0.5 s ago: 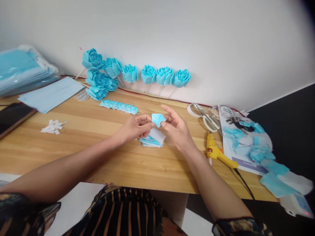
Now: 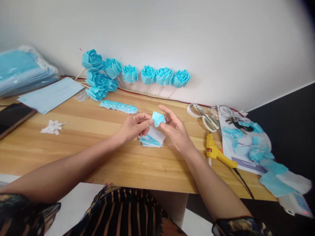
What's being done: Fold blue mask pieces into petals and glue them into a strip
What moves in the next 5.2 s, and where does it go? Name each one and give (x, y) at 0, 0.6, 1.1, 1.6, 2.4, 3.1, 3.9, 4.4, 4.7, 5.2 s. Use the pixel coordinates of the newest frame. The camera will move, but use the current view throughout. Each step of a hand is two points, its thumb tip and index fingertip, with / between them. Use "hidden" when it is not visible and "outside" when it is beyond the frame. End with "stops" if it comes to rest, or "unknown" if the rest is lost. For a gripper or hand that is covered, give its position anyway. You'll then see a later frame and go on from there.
folded blue mask petal: (158, 119) (157, 118) (160, 120) (156, 120) (158, 124) (156, 119) (155, 117) (156, 119) (159, 123) (165, 118)
left hand: (156, 122)/(151, 125) (154, 121)/(150, 125) (156, 120)/(151, 125) (157, 128)/(149, 128) (156, 131)/(148, 133) (156, 126)/(150, 128) (156, 124)/(149, 126) (155, 125)/(149, 128) (156, 127)/(153, 132) (149, 113)/(146, 116)
right hand: (159, 124)/(158, 107) (163, 123)/(160, 105) (159, 123)/(159, 107) (161, 120)/(159, 107) (156, 124)/(157, 106) (164, 118)/(164, 104) (161, 120)/(161, 105) (165, 118)/(162, 105) (159, 122)/(159, 107) (166, 117)/(166, 103)

